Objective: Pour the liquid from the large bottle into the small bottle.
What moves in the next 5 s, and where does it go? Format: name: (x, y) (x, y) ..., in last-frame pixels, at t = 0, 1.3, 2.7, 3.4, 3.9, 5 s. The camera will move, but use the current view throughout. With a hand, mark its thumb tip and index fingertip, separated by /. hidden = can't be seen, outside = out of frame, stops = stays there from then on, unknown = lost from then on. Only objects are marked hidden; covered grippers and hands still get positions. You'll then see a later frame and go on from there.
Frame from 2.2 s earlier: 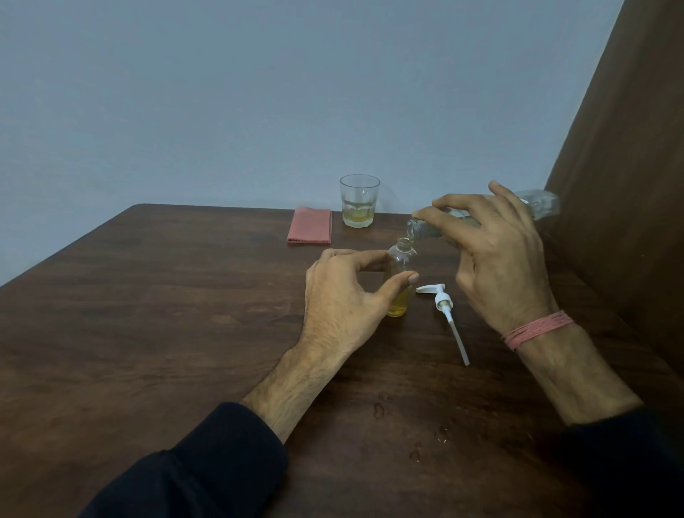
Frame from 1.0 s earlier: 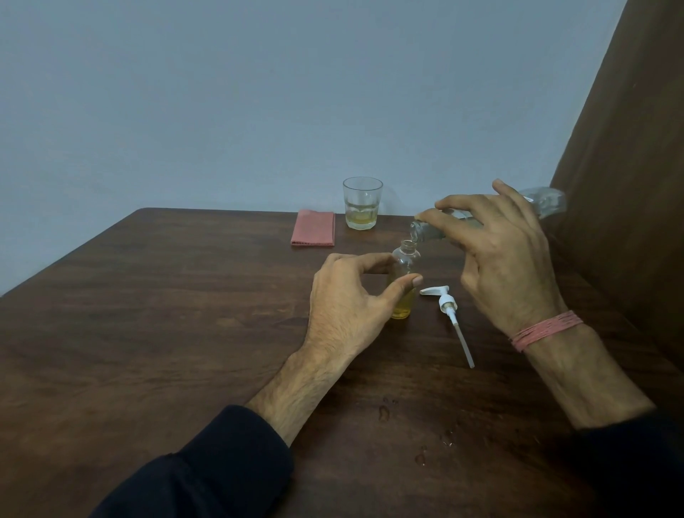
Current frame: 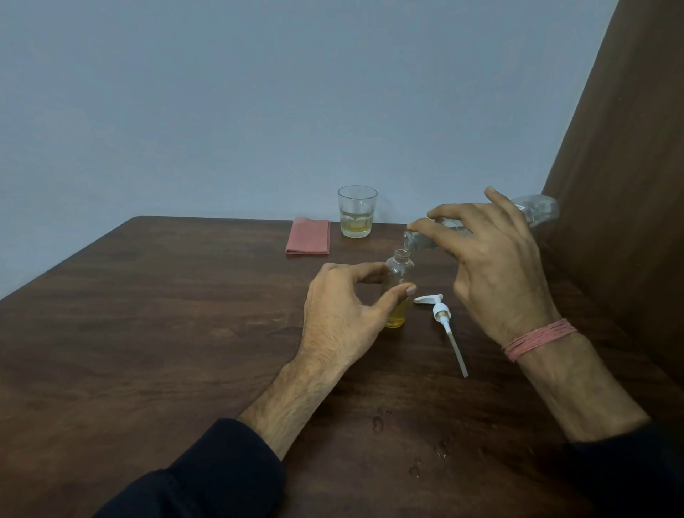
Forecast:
large Listerine bottle: (481, 224) (482, 219) (475, 193) (469, 171) (464, 165) (479, 179)
right hand: (473, 259)/(426, 221) (471, 258)/(422, 221) (453, 232)/(395, 221) (435, 224)/(394, 224) (437, 221)/(398, 224) (453, 234)/(409, 218)

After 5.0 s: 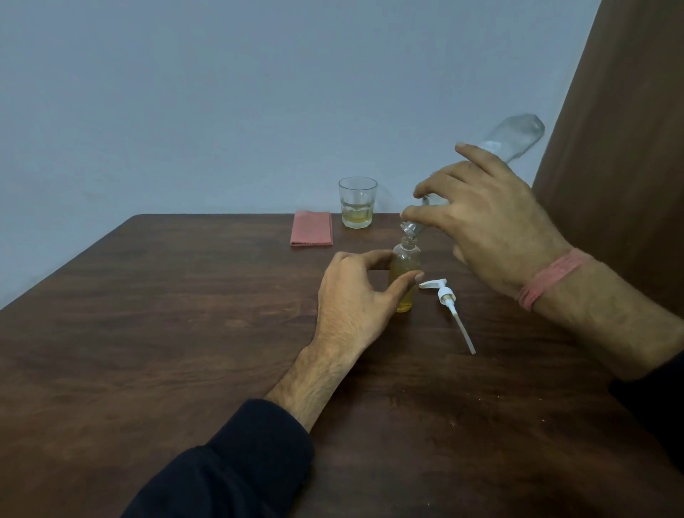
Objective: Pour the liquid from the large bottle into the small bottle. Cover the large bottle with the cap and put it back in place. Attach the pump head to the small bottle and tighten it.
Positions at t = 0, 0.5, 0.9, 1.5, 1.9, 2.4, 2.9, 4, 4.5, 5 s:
large Listerine bottle: (481, 166) (529, 255) (527, 256) (526, 255) (526, 255) (526, 255) (542, 262) (567, 264) (545, 262) (545, 262)
translucent white bottle cap: hidden hidden (355, 298) (350, 304) (433, 262) (628, 163) (566, 183) (578, 201) (575, 203) (572, 204)
left hand: (419, 271)/(390, 250) (422, 271)/(388, 243) (409, 306)/(353, 231) (362, 315)/(346, 296) (439, 275)/(424, 250) (582, 252)/(521, 178) (543, 241)/(524, 211) (560, 259)/(528, 209) (420, 249)/(389, 225) (421, 284)/(400, 249)
right hand: (457, 219)/(414, 206) (519, 243)/(562, 206) (509, 266)/(554, 212) (500, 250)/(576, 197) (439, 277)/(440, 249) (591, 188)/(618, 143) (556, 205)/(544, 163) (547, 205)/(562, 203) (523, 209)/(525, 187) (431, 291)/(428, 277)

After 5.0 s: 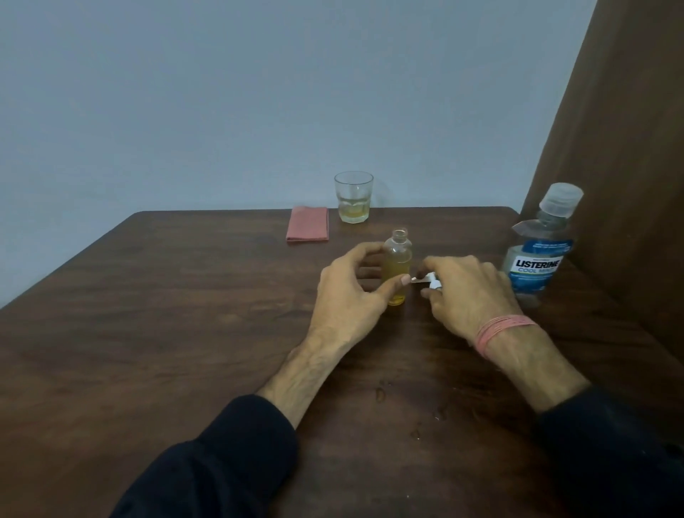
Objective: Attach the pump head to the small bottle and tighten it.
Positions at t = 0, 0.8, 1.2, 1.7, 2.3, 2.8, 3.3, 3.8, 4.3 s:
small clear bottle: (397, 268) (384, 268) (381, 266) (379, 266) (376, 264) stops
white pump head: (433, 283) (408, 116) (400, 142) (396, 122) (371, 194) (374, 220) stops
left hand: (411, 278)/(391, 244) (397, 275)/(375, 245) (395, 275)/(372, 244) (393, 272)/(369, 241) (387, 271)/(366, 238) (383, 269)/(362, 237) (383, 269)/(363, 239) (385, 269)/(364, 247) (384, 268)/(364, 248)
right hand: (423, 286)/(420, 272) (409, 127)/(416, 73) (401, 151)/(393, 109) (395, 134)/(386, 89) (371, 207)/(355, 175) (374, 229)/(355, 205) (365, 238)/(357, 203) (358, 227)/(362, 200) (359, 231)/(347, 198)

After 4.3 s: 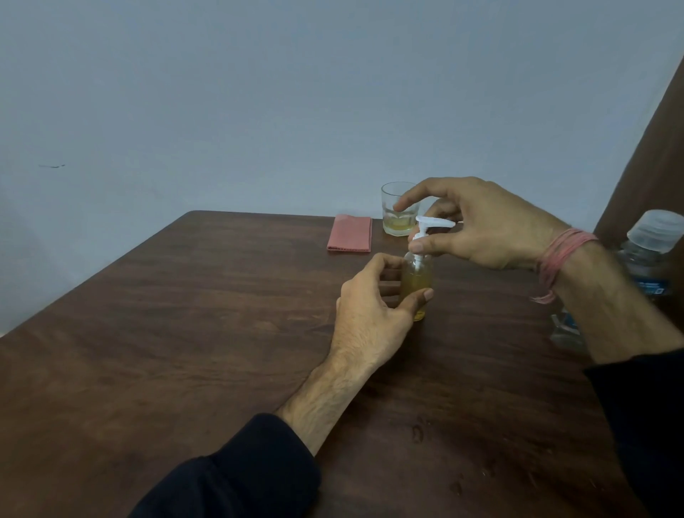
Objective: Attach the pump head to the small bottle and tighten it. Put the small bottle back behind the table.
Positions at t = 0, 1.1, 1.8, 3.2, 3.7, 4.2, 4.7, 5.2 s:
small clear bottle: (417, 284) (416, 283) (415, 283) (426, 292) (432, 295) (454, 291) (474, 287) (476, 301)
white pump head: (420, 237) (422, 239) (420, 240) (433, 247) (441, 253) (464, 246) (472, 250) (468, 260)
drinking glass: (400, 209) (400, 209) (400, 209) (400, 209) (400, 209) (400, 209) (408, 206) (389, 282)
left hand: (431, 290)/(409, 266) (434, 289)/(411, 266) (433, 289)/(406, 268) (422, 304)/(420, 265) (432, 310)/(426, 271) (408, 238)/(379, 207) (428, 217)/(392, 201) (411, 318)/(383, 261)
right hand: (406, 248)/(396, 212) (410, 261)/(407, 186) (409, 256)/(429, 201) (408, 293)/(424, 264) (410, 291)/(446, 261) (420, 288)/(471, 217) (449, 283)/(475, 217) (452, 297)/(460, 228)

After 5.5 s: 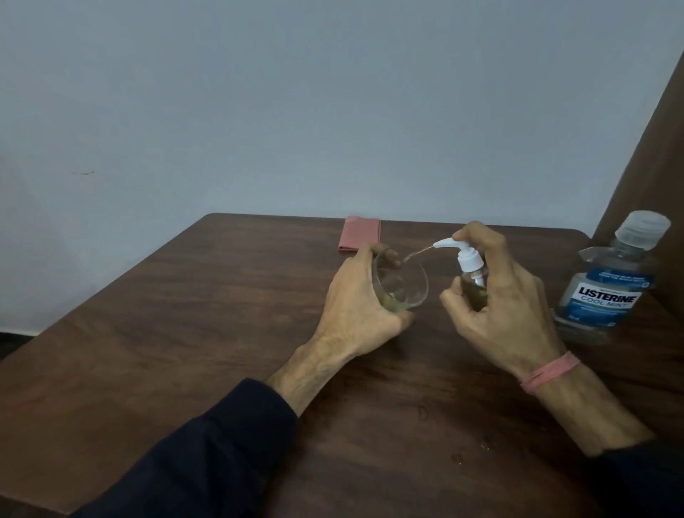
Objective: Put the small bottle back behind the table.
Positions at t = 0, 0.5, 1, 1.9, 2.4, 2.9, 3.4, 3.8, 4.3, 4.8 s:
small clear bottle: (477, 292) (462, 297) (462, 296) (468, 291) (477, 299) (487, 296) (487, 292) (487, 292) (503, 285) (502, 229)
white pump head: (469, 257) (452, 263) (452, 265) (481, 244) (488, 255) (497, 254) (496, 252) (495, 254) (516, 242) (511, 196)
drinking glass: (399, 282) (399, 279) (401, 280) (405, 281) (401, 285) (418, 239) (424, 210) (418, 210) stops
left hand: (413, 313)/(392, 258) (419, 313)/(393, 258) (419, 313)/(396, 258) (443, 301)/(397, 259) (420, 309)/(384, 253) (417, 237)/(419, 227) (418, 213)/(423, 191) (477, 325)/(475, 266) (530, 308)/(500, 279) (521, 243)/(492, 226)
right hand: (452, 289)/(457, 231) (439, 296)/(437, 237) (438, 297)/(435, 243) (459, 270)/(491, 212) (471, 282)/(469, 250) (477, 280)/(476, 260) (476, 282)/(475, 263) (479, 281)/(479, 255) (521, 223)/(502, 211) (540, 174)/(519, 177)

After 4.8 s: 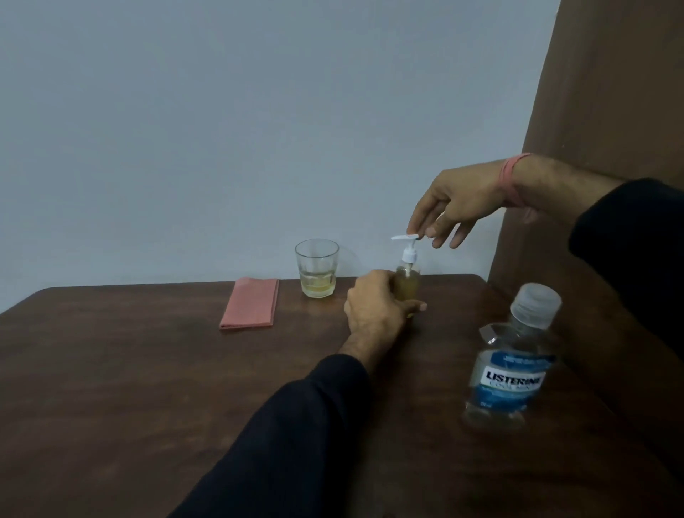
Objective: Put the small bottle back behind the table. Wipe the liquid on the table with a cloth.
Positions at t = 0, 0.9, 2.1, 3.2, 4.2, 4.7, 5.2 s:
large Listerine bottle: (512, 373) (514, 374) (481, 252) (484, 270) stops
small clear bottle: (405, 286) (397, 268) stops
white pump head: (409, 252) (399, 234) stops
translucent white bottle cap: (535, 304) (536, 305) (489, 211) (494, 226) stops
folded pink cloth: (250, 303) (250, 303) (250, 303) (283, 328) outside outside outside
left hand: (426, 300)/(396, 281) (445, 399)/(432, 339) (473, 281)/(455, 268) (268, 361)/(269, 354) (274, 377)/(312, 387) (271, 372)/(312, 386) (283, 377)/(315, 386)
right hand: (433, 230)/(413, 232) (491, 352)/(473, 330) (478, 283)/(474, 264) (415, 404)/(397, 361) outside outside outside

